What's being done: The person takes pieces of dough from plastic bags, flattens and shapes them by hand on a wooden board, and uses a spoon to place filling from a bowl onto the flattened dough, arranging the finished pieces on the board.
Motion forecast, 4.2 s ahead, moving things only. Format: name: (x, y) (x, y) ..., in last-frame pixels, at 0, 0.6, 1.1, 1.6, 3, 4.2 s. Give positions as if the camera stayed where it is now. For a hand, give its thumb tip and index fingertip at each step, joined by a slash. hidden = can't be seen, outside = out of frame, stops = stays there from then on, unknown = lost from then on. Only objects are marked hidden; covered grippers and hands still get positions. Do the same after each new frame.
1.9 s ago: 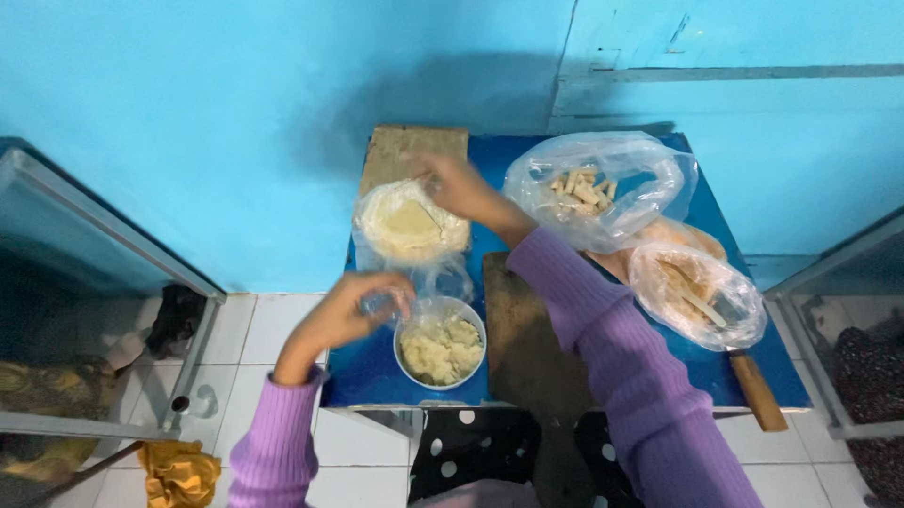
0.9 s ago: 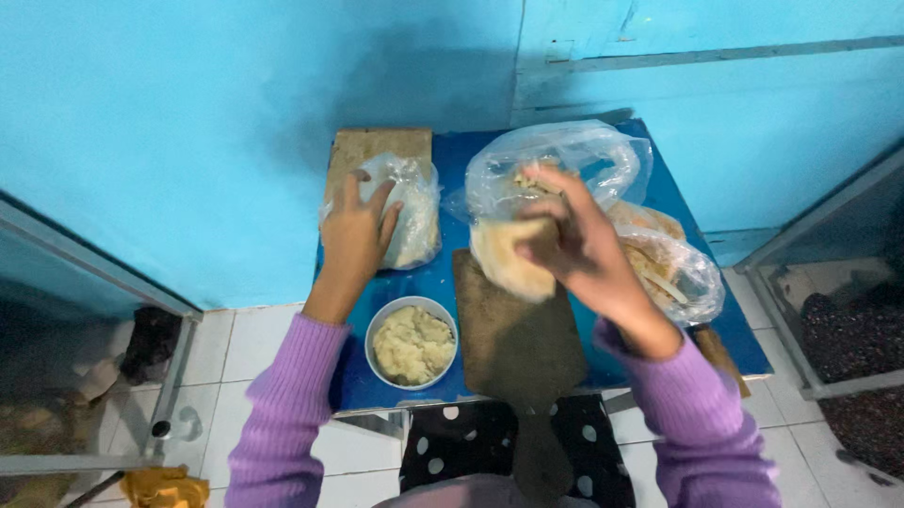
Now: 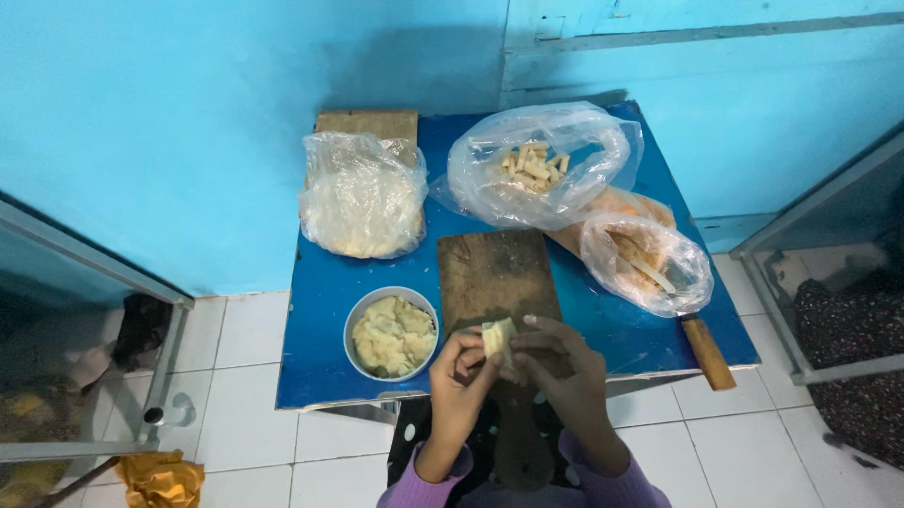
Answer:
stack of triangular dough wrappers: (499, 341) (493, 353) (499, 377) (496, 361) (509, 373) (468, 384)
thin dough wrapper: hidden hidden (530, 260) (503, 282) stops
left hand: (501, 355)/(492, 343) (508, 364)/(484, 346) (491, 378)/(475, 357) (499, 373)/(483, 355) (515, 390)/(496, 379) (449, 394)/(426, 382)
right hand: (515, 358)/(528, 317) (518, 363)/(530, 326) (532, 284)/(534, 266) (506, 392)/(520, 347) (526, 381)/(544, 340) (524, 293)/(528, 280)

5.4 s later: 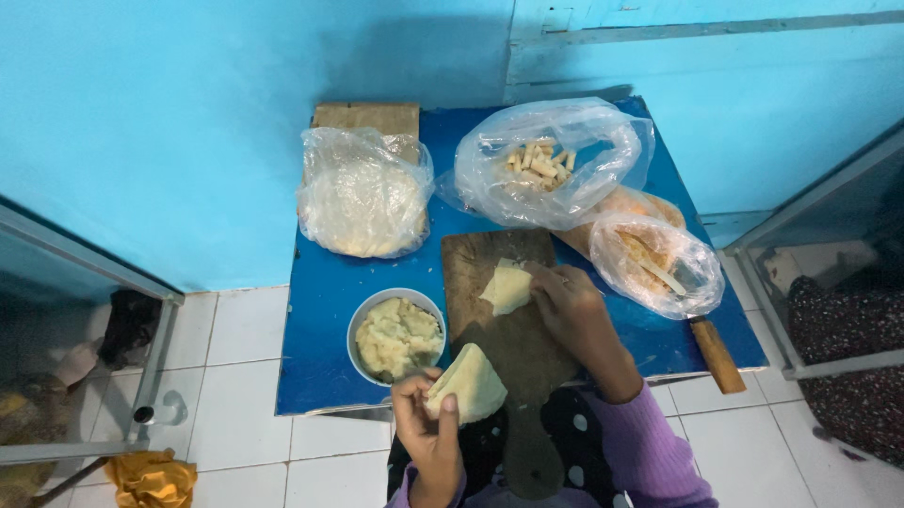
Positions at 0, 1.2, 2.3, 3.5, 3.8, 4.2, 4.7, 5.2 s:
stack of triangular dough wrappers: (469, 385) (496, 387) (480, 383) (486, 386) (485, 401) (485, 406) (498, 392) (493, 399)
thin dough wrapper: hidden (524, 365) (520, 304) stops
thin dough wrapper: hidden hidden hidden (519, 379) (561, 322) (527, 315) stops
left hand: (452, 393)/(432, 381) (489, 393)/(471, 369) (470, 392)/(447, 372) (484, 401)/(466, 364) (475, 407)/(457, 369) (475, 416)/(454, 376) (498, 413)/(471, 377) (480, 406)/(466, 376)
right hand: (535, 291)/(531, 266) (537, 368)/(543, 339) (523, 327)/(523, 300) (538, 367)/(541, 330) (580, 315)/(598, 293) (540, 331)/(539, 320) (524, 427)/(541, 386) (566, 349)/(575, 317)

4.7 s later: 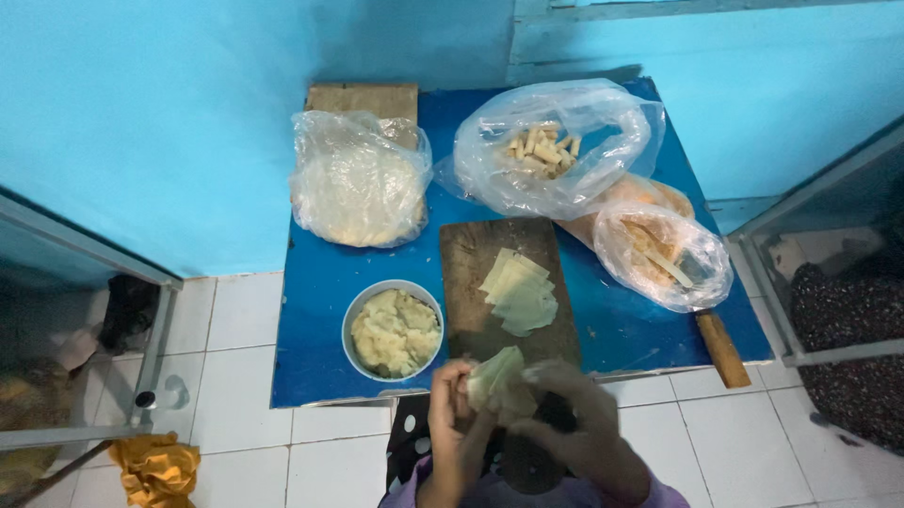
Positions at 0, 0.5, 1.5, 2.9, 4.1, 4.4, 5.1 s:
stack of triangular dough wrappers: (497, 382) (492, 389) (481, 384) (505, 378) (469, 389) (468, 389) (486, 375)
thin dough wrapper: hidden (548, 351) (531, 337) stops
thin dough wrapper: hidden hidden hidden hidden (553, 339) (535, 354) (540, 360)
left hand: (497, 402)/(470, 367) (479, 396)/(465, 365) (468, 391)/(451, 362) (517, 399)/(497, 370) (448, 391)/(431, 372) (447, 391)/(430, 371) (467, 387)/(446, 365)
right hand: (523, 418)/(541, 378) (566, 339)/(576, 307) (543, 358)/(544, 340) (525, 390)/(548, 348) (554, 337)/(555, 320) (544, 357)/(548, 336) (513, 385)/(516, 319)

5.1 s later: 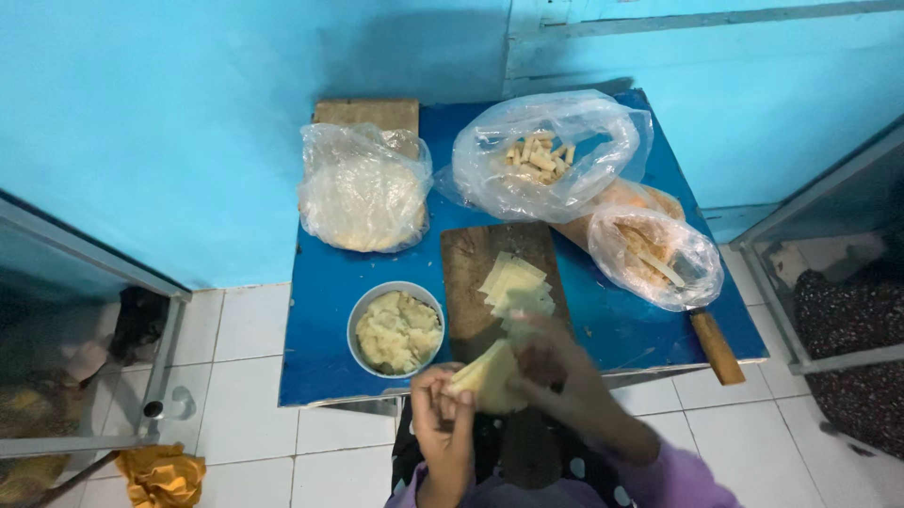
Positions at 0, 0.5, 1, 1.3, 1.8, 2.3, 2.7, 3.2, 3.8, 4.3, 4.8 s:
stack of triangular dough wrappers: (487, 378) (461, 255) stops
small dab of pale filling: hidden hidden hidden hidden hidden hidden hidden (426, 322) (460, 321) (492, 319) (541, 304)
left hand: (469, 390)/(448, 368) (426, 375)/(374, 358) (441, 356)/(345, 334) (444, 355)/(343, 334) (442, 356)/(344, 335) (443, 358)/(346, 335) (442, 357)/(346, 335) (443, 357)/(347, 335) (441, 357)/(344, 337) (443, 375)/(366, 352) (529, 394)/(511, 355)
right hand: (514, 388)/(516, 322) (481, 259)/(464, 218) (435, 371)/(427, 358) (453, 353)/(443, 355) (453, 350)/(433, 358) (452, 362)/(444, 355) (457, 364)/(438, 355) (455, 355)/(431, 337) (463, 363)/(440, 351) (536, 344)/(501, 324) (550, 350)/(547, 312)

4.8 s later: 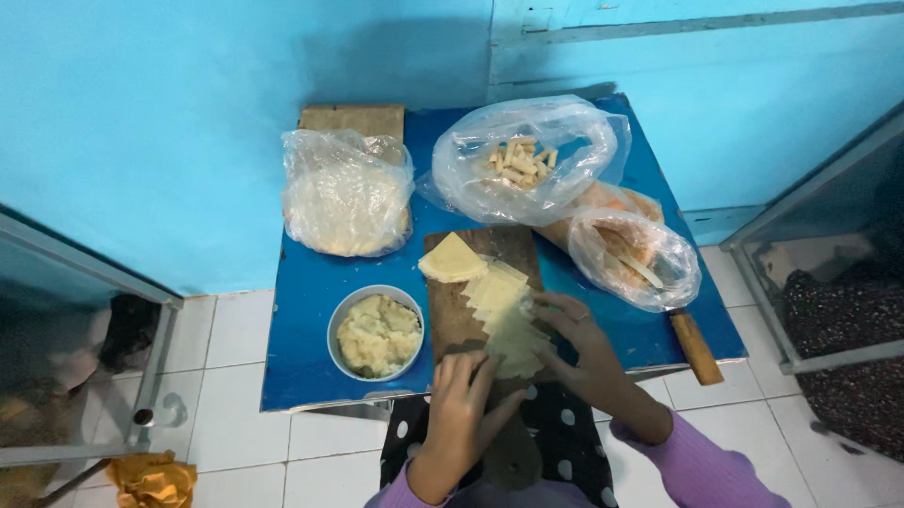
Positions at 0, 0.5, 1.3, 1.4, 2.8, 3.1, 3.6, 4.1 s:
stack of triangular dough wrappers: (451, 260) (451, 260) (451, 260) (451, 260) (451, 260) (451, 260) (451, 260) (432, 257)
small dab of pale filling: (527, 306) (539, 324) hidden hidden hidden hidden hidden hidden
left hand: (515, 396)/(497, 358) (494, 378)/(496, 358) (505, 386)/(504, 353) (504, 387)/(505, 352) (503, 386)/(507, 352) (503, 380)/(502, 345) (486, 291)/(478, 261) (488, 301)/(469, 259)
right hand: (536, 353)/(533, 315) (542, 356)/(546, 323) (515, 374)/(510, 328) (511, 383)/(515, 327) (532, 351)/(524, 301) (533, 320)/(516, 294) (520, 337)/(511, 295) (513, 335)/(513, 292)

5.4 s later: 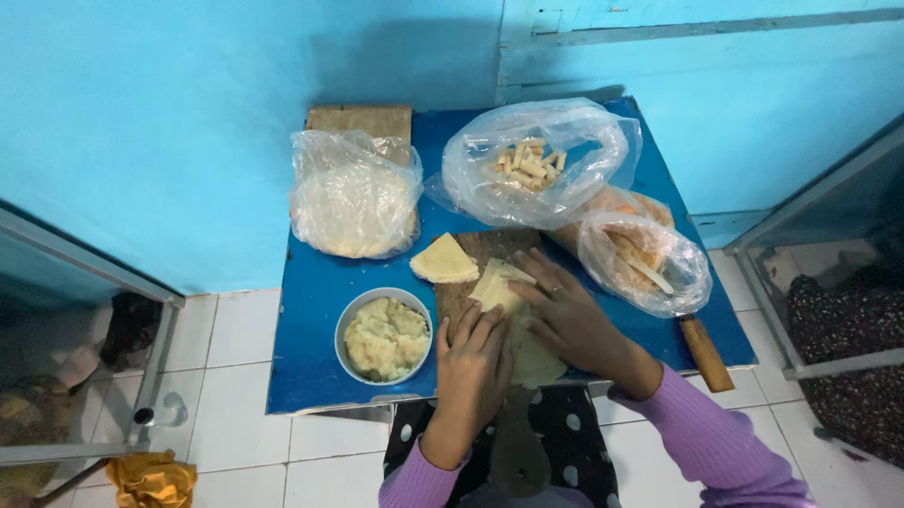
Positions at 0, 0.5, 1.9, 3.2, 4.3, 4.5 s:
left hand: (504, 348)/(506, 319) (504, 348)/(507, 319) (504, 348)/(508, 318) (505, 343)/(508, 318) (501, 348)/(489, 319) (506, 375)/(481, 356)
right hand: (526, 326)/(510, 284) (524, 317)/(517, 272) (502, 312)/(508, 265) (504, 291)/(516, 244) (647, 288)/(677, 255) (655, 270)/(680, 245)

